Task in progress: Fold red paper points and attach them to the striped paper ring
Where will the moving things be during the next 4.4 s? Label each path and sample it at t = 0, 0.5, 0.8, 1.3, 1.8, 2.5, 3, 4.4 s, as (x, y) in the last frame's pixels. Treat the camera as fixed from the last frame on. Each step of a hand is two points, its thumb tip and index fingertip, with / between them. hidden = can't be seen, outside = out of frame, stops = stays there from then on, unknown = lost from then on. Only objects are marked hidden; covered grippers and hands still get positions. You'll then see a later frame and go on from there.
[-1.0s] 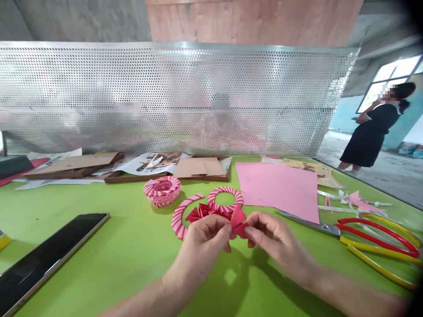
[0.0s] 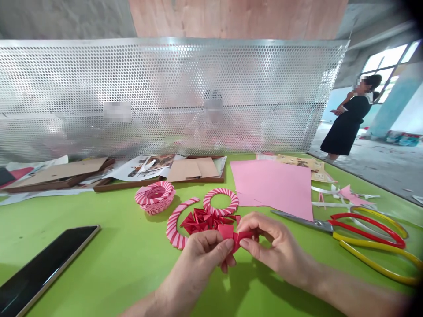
left hand: (240, 242)/(237, 260) (237, 238)/(242, 260) (242, 244)/(239, 265) (245, 247)/(239, 269) (246, 249)/(241, 268) (238, 243)/(240, 263) (245, 248)/(247, 252) (225, 227)/(235, 244)
right hand: (242, 241)/(241, 241) (242, 236)/(242, 242) (242, 237)/(243, 243) (244, 238)/(244, 244) (243, 239)/(244, 247) (238, 236)/(242, 248) (240, 238)/(242, 245) (248, 241)/(233, 233)

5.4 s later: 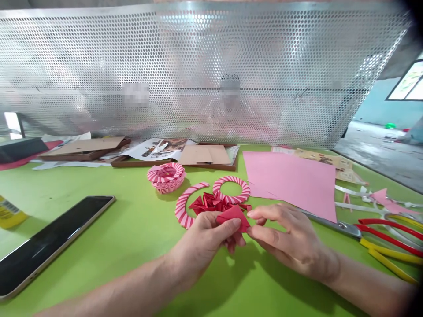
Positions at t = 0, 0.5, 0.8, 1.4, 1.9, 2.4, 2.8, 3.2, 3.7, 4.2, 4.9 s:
left hand: (243, 219)/(248, 236) (244, 223)/(246, 242) (246, 225)/(249, 242) (239, 212)/(251, 223) (240, 213)/(251, 227) (245, 221)/(251, 236) (245, 221)/(249, 238) (247, 224)/(247, 239) (247, 224)/(248, 240) (244, 225)/(255, 231) (236, 210)/(240, 220)
right hand: (261, 235)/(250, 235) (251, 229)/(253, 227) (249, 229)/(249, 221) (260, 210)/(250, 211) (255, 221)/(251, 217) (255, 229)/(254, 233) (253, 231)/(249, 235) (250, 231)/(252, 235) (248, 229)/(253, 234) (250, 233)/(248, 239) (263, 218)/(255, 213)

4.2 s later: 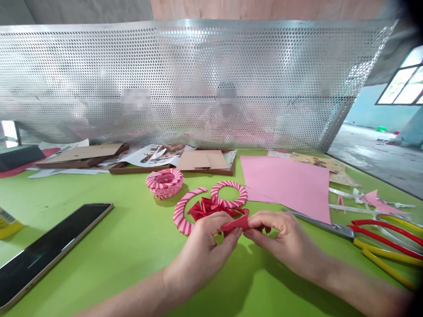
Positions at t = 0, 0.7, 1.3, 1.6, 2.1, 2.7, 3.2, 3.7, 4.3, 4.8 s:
small red folded paper piece: (237, 224) (231, 213) (235, 220) (236, 219) (234, 219) (234, 216) (236, 219) (237, 221) (239, 221) (235, 216)
left hand: (241, 228)/(252, 234) (233, 214)/(237, 224) (239, 223)/(243, 234) (239, 222)/(244, 233) (245, 231)/(249, 239) (245, 230)/(252, 227) (240, 231)/(247, 241) (245, 231)/(250, 238) (246, 230)/(242, 214) (234, 215)/(239, 226)
right hand: (247, 236)/(245, 242) (259, 222)/(251, 216) (255, 235)/(246, 229) (255, 239)/(249, 237) (254, 236)/(249, 237) (249, 236)/(247, 237) (246, 233)/(247, 235) (244, 235)/(239, 228) (248, 235)/(249, 243) (258, 218)/(250, 215)

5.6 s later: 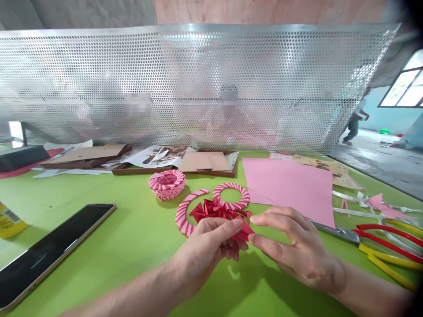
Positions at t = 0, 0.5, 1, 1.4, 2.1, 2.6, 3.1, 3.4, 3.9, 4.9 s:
small red folded paper piece: (243, 231) (241, 228) (242, 222) (241, 223) (243, 222) (241, 225) (239, 222) (238, 224) (240, 226) (245, 226)
left hand: (242, 221)/(251, 238) (243, 227)/(249, 245) (246, 224)/(253, 245) (246, 225)/(249, 247) (246, 225)/(250, 245) (248, 230)/(252, 246) (255, 236)/(249, 224) (247, 227)/(245, 240) (247, 228)/(250, 247) (242, 224)/(236, 245)
right hand: (262, 244)/(251, 242) (259, 241)/(252, 242) (252, 228)/(255, 231) (250, 227)/(248, 220) (257, 232)/(258, 237) (251, 226)/(255, 218) (254, 224)/(257, 215) (252, 226)/(252, 217) (250, 232)/(258, 244) (254, 246)/(246, 244)

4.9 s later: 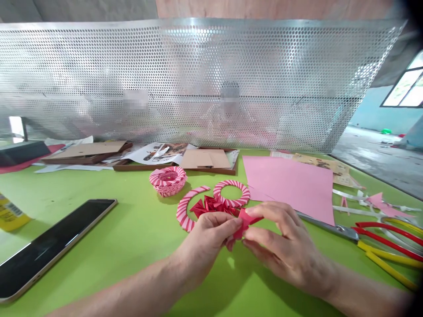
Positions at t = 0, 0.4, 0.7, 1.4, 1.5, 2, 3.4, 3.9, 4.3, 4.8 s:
small red folded paper piece: (245, 222) (243, 221) (245, 221) (245, 216) (245, 216) (244, 212) (250, 225) (251, 224) (248, 228) (250, 219)
left hand: (242, 219)/(236, 239) (243, 219)/(237, 241) (244, 220)/(237, 245) (246, 223)/(238, 251) (248, 224)/(241, 248) (249, 221)/(249, 241) (244, 232)/(243, 245) (244, 237)/(246, 247) (241, 242)/(241, 252) (245, 227)/(247, 241)
right hand: (254, 241)/(246, 239) (257, 236)/(251, 235) (254, 240)/(245, 237) (255, 241)/(245, 237) (256, 239)/(248, 237) (251, 233)/(249, 234) (259, 241)/(252, 239) (258, 241)/(251, 238) (256, 242)/(250, 241) (252, 229)/(255, 235)

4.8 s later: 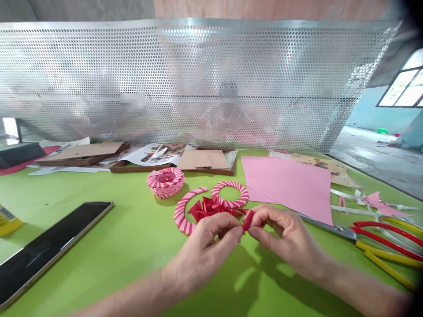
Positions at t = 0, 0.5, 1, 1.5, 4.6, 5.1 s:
small red folded paper piece: (248, 221) (248, 221) (247, 223) (253, 225) (240, 210) (256, 206)
left hand: (243, 229)/(245, 243) (240, 232)/(245, 240) (244, 231)/(240, 245) (243, 231)/(241, 241) (234, 214)/(230, 224) (250, 211)/(246, 222)
right hand: (250, 231)/(252, 237) (248, 232)/(250, 240) (250, 235)/(253, 242) (249, 232)/(252, 220) unknown

